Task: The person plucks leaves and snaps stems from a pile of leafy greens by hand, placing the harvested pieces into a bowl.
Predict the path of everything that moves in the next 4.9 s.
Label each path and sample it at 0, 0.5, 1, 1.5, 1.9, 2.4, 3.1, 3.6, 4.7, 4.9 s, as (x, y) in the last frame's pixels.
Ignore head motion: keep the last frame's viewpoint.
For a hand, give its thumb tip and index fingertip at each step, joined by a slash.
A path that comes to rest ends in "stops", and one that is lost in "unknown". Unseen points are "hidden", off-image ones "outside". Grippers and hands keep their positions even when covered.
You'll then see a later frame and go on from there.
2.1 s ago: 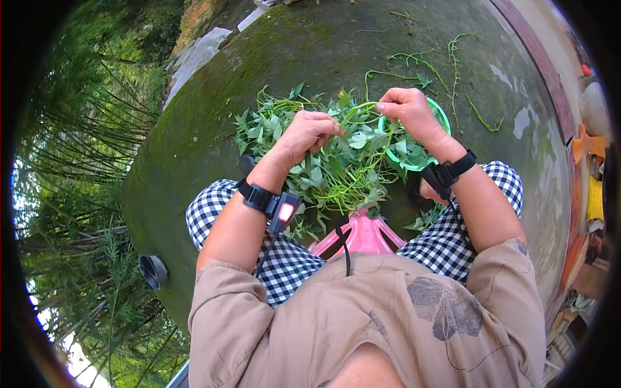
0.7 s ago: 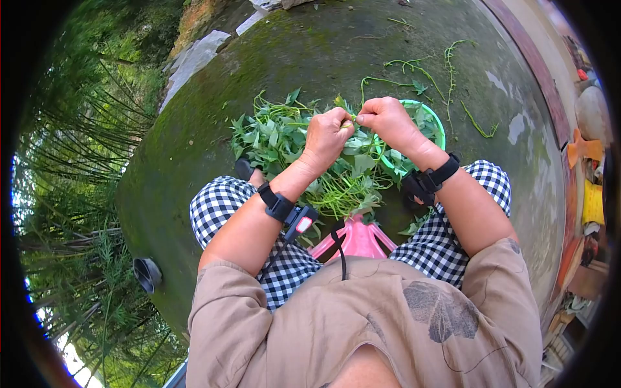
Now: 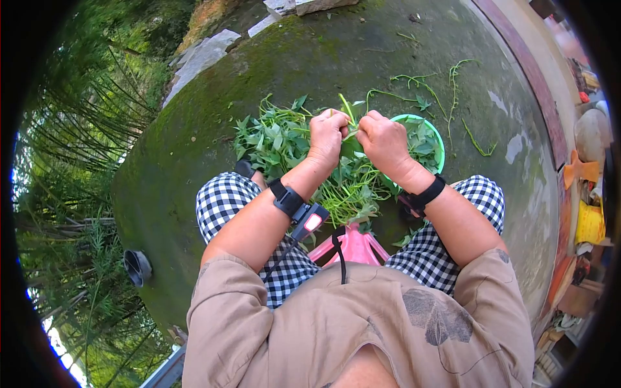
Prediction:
long green vine stem: (349, 114) (347, 110) (356, 98) (353, 97) (352, 117) (352, 122) (375, 98) (348, 102) (396, 87) (380, 93)
bunch of plucked leaves with stalks: (347, 147) (326, 137) (303, 126) hidden hidden hidden (290, 131) hidden (285, 123) (332, 129)
left hand: (344, 121)/(349, 121) (349, 121)/(351, 123) (288, 82)/(297, 79) (317, 107)/(317, 104) (341, 121)/(339, 118) (338, 118)/(334, 117) (269, 82)/(276, 82) (357, 135)/(360, 130) (252, 96)/(256, 96) (331, 116)/(336, 107)
right hand: (358, 132)/(365, 132) (362, 126)/(371, 126) (380, 118)/(386, 118) (384, 115)/(386, 123) (364, 124)/(367, 132) (364, 127)/(367, 136) (394, 114)/(396, 123) (363, 117)/(369, 126) (403, 110)/(403, 120) (388, 113)/(390, 123)

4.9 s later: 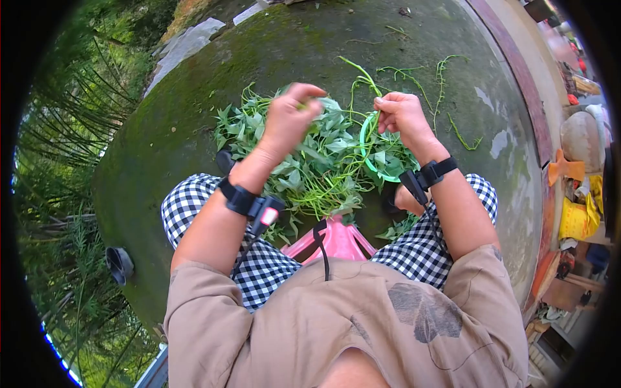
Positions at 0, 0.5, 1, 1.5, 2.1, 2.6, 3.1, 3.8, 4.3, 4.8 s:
long green vine stem: (369, 78) (360, 66) (405, 50) hidden hidden hidden hidden hidden hidden hidden
bunch of plucked leaves with stalks: (315, 114) (330, 132) (327, 142) (325, 122) (344, 131) (403, 137) hidden hidden hidden hidden
left hand: (315, 100)/(321, 91) (338, 132)/(340, 128) (301, 92)/(307, 93) (307, 91)/(314, 92) (345, 89)/(352, 92) (415, 114)/(404, 111) (408, 124)/(409, 121) (399, 132)/(399, 135) (403, 127)/(403, 129) (329, 82)/(329, 83)
right hand: (377, 100)/(378, 110) (363, 88)/(364, 98) (404, 63)/(401, 71) (335, 125)/(338, 126) (364, 132)/(363, 129) (458, 123)/(458, 120) (429, 139)/(426, 133) (415, 138)/(411, 134) (410, 132)/(409, 128) (420, 144)/(415, 141)

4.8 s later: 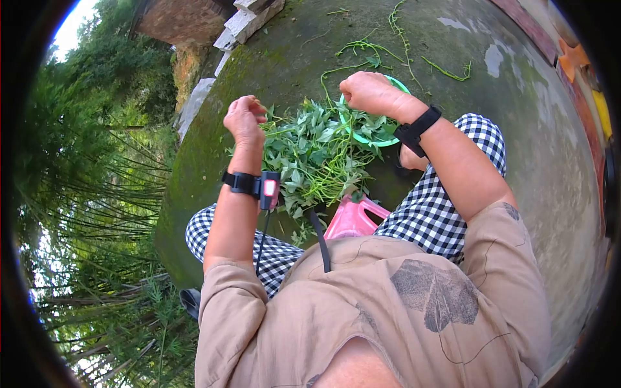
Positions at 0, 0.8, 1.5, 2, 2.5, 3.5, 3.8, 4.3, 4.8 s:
branched leafy green sprig: hidden hidden hidden hidden hidden hidden (265, 133) (287, 187) (305, 171)
left hand: (251, 97)/(253, 98) (330, 98)/(333, 100) (309, 117)/(315, 117) (269, 116)/(275, 115) (181, 175)/(184, 168) (192, 150)/(189, 150) (201, 147)/(199, 142) (276, 169)/(294, 162) (287, 148)/(295, 152)
right hand: (353, 98)/(351, 98) (337, 98)/(338, 96) (358, 85)/(362, 78) (346, 112)/(348, 104) (349, 141)/(347, 141) (277, 143)/(273, 140) (256, 123)/(255, 121) (278, 148)/(276, 139) (302, 131)/(295, 128)

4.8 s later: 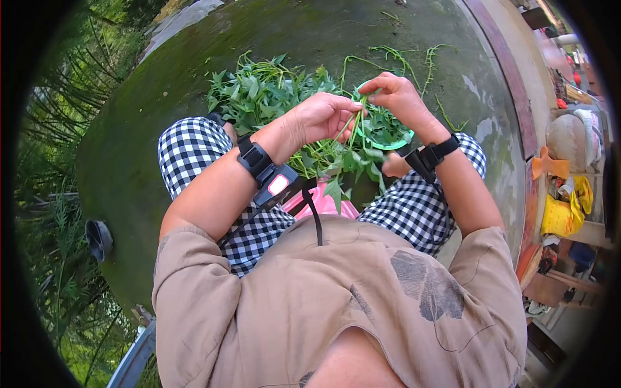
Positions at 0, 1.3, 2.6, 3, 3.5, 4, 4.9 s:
branched leafy green sprig: (356, 134) (345, 80) (344, 101) (352, 94) (353, 100) (362, 73) (356, 84)
plucked leaf stalks: hidden hidden hidden hidden hidden (314, 43) (337, 87)
left hand: (358, 104)/(363, 112) (359, 69)/(361, 79) (354, 77)/(356, 80) (354, 69)/(356, 74) (351, 76)/(352, 81) (290, 20)/(299, 20) (347, 92)/(350, 96)
right hand: (372, 98)/(364, 91) (376, 64)/(373, 65) (358, 82)/(362, 82) (362, 69)/(361, 72) (357, 78)/(361, 79) (378, 62)/(380, 66) (371, 61)/(372, 66)

